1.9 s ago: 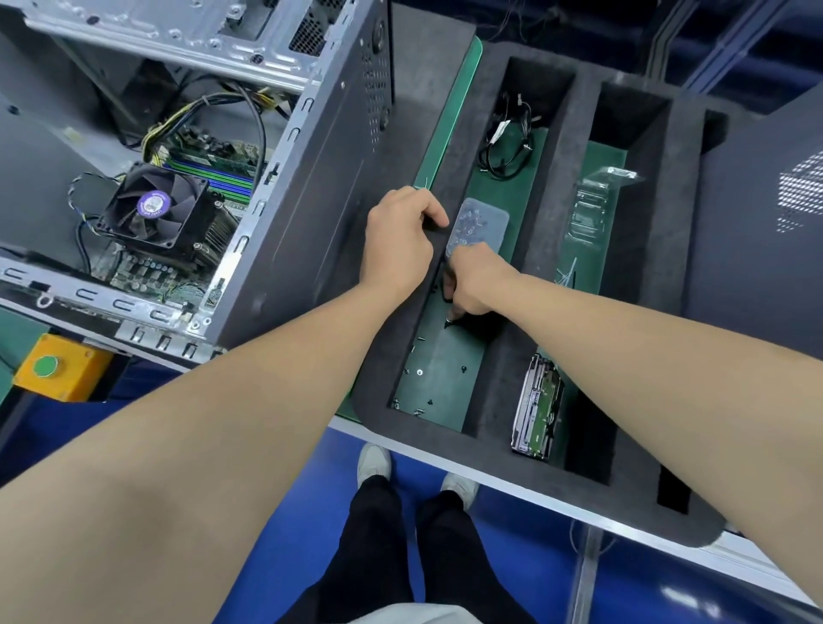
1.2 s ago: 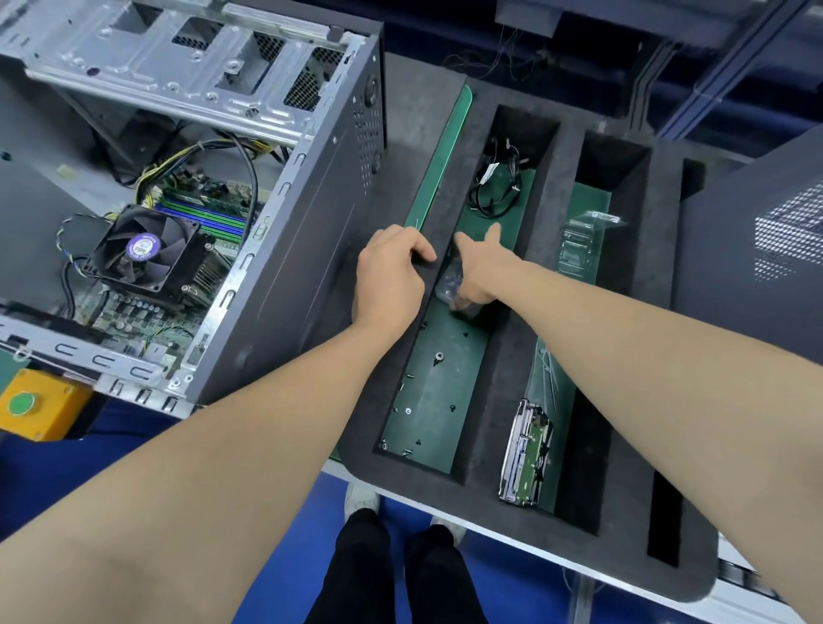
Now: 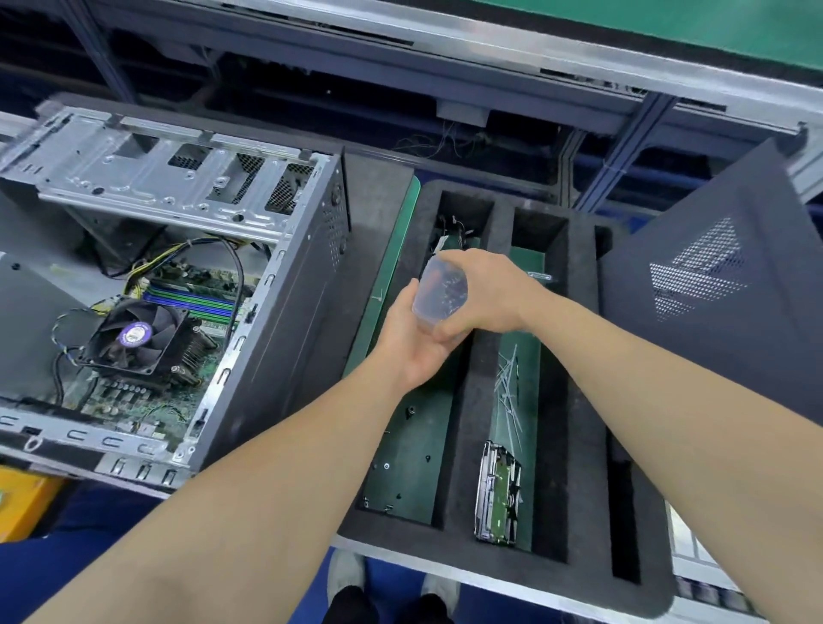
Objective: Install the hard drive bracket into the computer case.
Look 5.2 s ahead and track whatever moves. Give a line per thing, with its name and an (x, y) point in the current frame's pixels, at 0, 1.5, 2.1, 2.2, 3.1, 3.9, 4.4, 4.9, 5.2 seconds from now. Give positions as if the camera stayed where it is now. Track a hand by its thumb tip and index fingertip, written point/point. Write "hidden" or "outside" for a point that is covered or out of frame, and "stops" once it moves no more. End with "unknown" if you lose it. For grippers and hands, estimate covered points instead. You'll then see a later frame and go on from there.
clear plastic screw box with hinged lid: (440, 291) (401, 311) (427, 311) (437, 313) (435, 317) (426, 325) (440, 359) (439, 362) (442, 351)
left hand: (416, 283)/(455, 281) (379, 286)/(438, 292) (400, 283)/(446, 295) (411, 288)/(447, 299) (393, 303)/(395, 296) (373, 320)/(379, 303) (400, 343)/(392, 324) (402, 345)/(399, 325) (397, 338)/(403, 322)
right hand: (436, 332)/(436, 257) (422, 308)/(431, 312) (462, 275)/(447, 259) (474, 265)/(459, 258) (470, 281)/(466, 296) (475, 311)/(470, 299) (478, 318)/(472, 311) (486, 335)/(479, 329) (493, 338)/(486, 327)

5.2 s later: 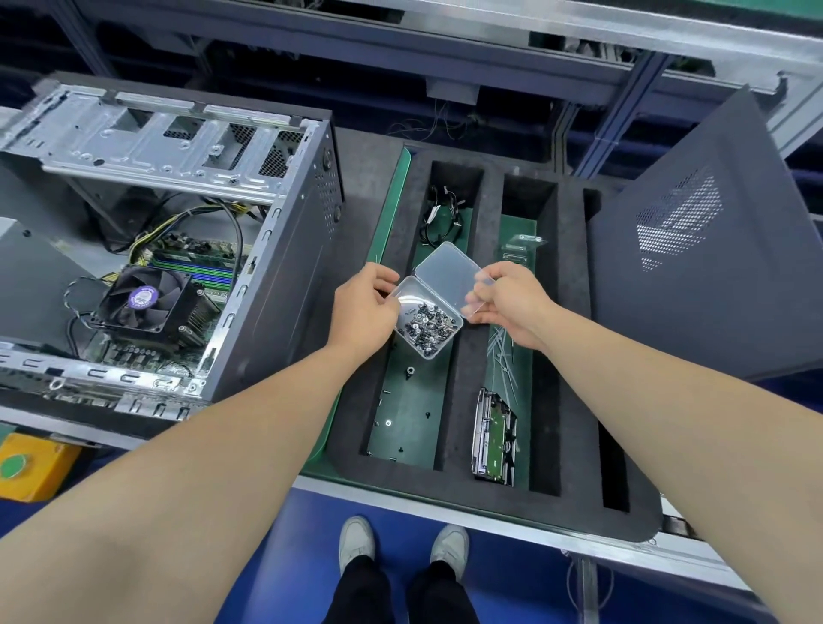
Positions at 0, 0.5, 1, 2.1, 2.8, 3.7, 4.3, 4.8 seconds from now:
clear plastic screw box with hinged lid: (435, 304) (431, 317) (428, 315) (419, 315) (427, 317) (428, 357) (415, 375) (414, 374)
left hand: (392, 298)/(397, 283) (394, 311)/(392, 314) (395, 315)/(388, 313) (394, 317)/(386, 317) (392, 313)/(394, 310) (432, 320)/(420, 323) (416, 325)/(410, 333) (426, 285)/(438, 283)
right hand: (485, 296)/(478, 285) (469, 282)/(456, 272) (457, 279)/(450, 263) (423, 331)/(425, 333) (444, 282)/(445, 288) (450, 310)/(466, 329) (438, 340)/(453, 348) (443, 302)/(453, 322)

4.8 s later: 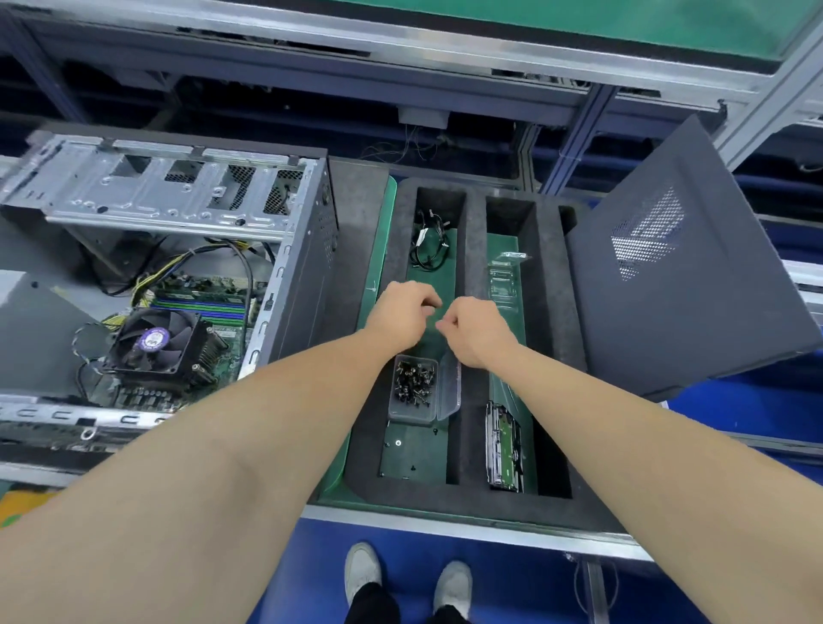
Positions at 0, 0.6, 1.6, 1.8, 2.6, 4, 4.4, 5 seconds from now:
left hand: (424, 306)/(435, 304) (254, 213)/(273, 213) outside outside outside (12, 477)/(36, 480) outside outside
right hand: (443, 322)/(454, 340) (253, 213)/(240, 229) outside outside outside outside outside/(3, 507) outside

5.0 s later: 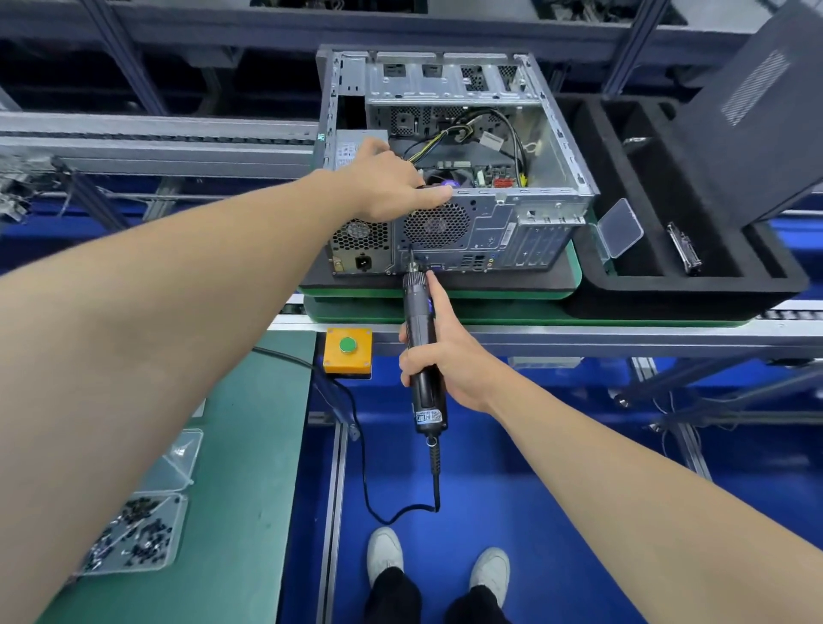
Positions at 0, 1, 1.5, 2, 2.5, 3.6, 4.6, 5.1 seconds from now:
black corded electric screwdriver: (423, 351) (417, 351) (415, 351) (417, 351) (417, 351) (412, 349) (418, 343) (390, 366)
left hand: (450, 190)/(393, 213) (446, 203)/(391, 206) (449, 193)/(391, 204) (448, 188)/(391, 204) (449, 185)/(391, 201) (445, 172)/(392, 209) (448, 173)/(392, 213) (366, 166)/(362, 158)
right hand: (402, 373)/(420, 271) (393, 373)/(413, 275) (392, 371)/(412, 276) (396, 373)/(414, 276) (396, 372)/(412, 274) (389, 368)/(412, 274) (389, 360)/(414, 266) (385, 325)/(371, 349)

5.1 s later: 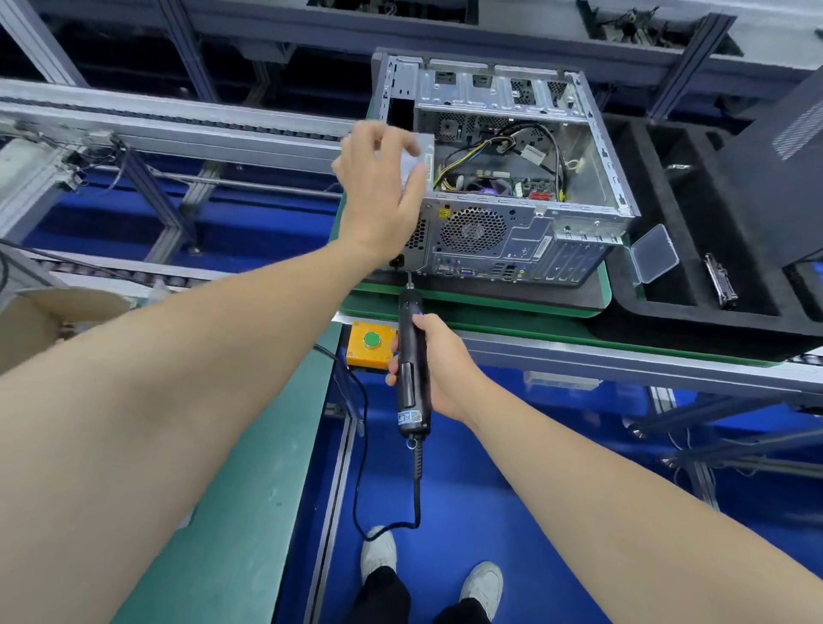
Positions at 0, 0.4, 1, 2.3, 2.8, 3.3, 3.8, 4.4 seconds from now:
black corded electric screwdriver: (413, 364) (272, 407) (266, 434) hidden hidden hidden hidden hidden
left hand: (414, 168)/(410, 161) (273, 364)/(274, 362) (264, 392)/(253, 382) (636, 108)/(656, 107) (646, 221)/(657, 216) (610, 216)/(612, 218) stops
right hand: (412, 324)/(396, 345) (274, 375)/(277, 359) (275, 403)/(272, 387) (654, 126)/(644, 147) (698, 213)/(690, 219) (629, 238)/(622, 245) (631, 245)/(625, 251) (630, 247)/(623, 255)

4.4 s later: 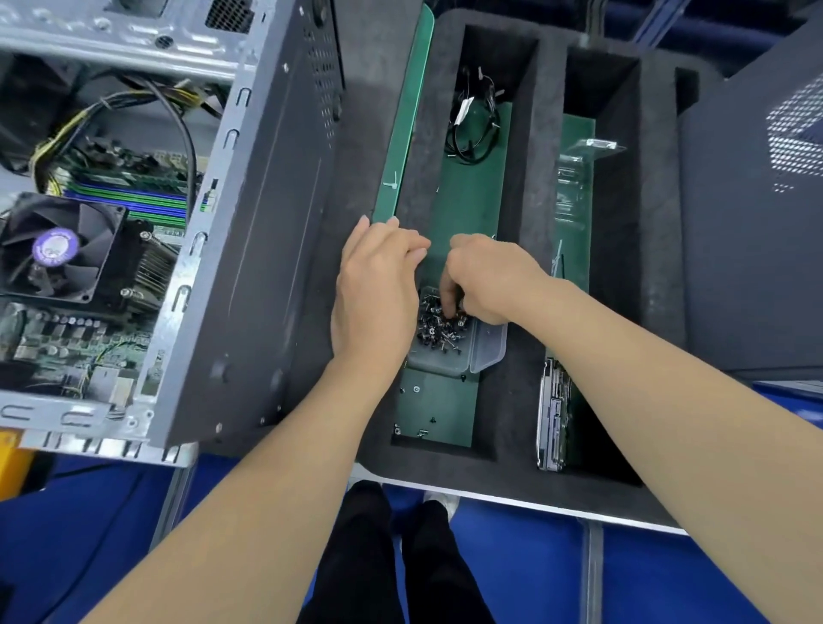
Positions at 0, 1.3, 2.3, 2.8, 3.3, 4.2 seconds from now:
clear plastic screw box with hinged lid: (454, 335) (454, 335) (454, 335) (454, 335) (457, 342) (503, 283)
left hand: (407, 252)/(418, 246) (405, 251)/(416, 246) (405, 253)/(417, 250) (405, 253)/(416, 249) (403, 250)/(416, 248) (440, 210)/(462, 234)
right hand: (470, 295)/(447, 315) (466, 287)/(445, 313) (442, 331)/(435, 323) (457, 298)/(457, 305) (470, 288)/(456, 282) (489, 233)/(469, 244)

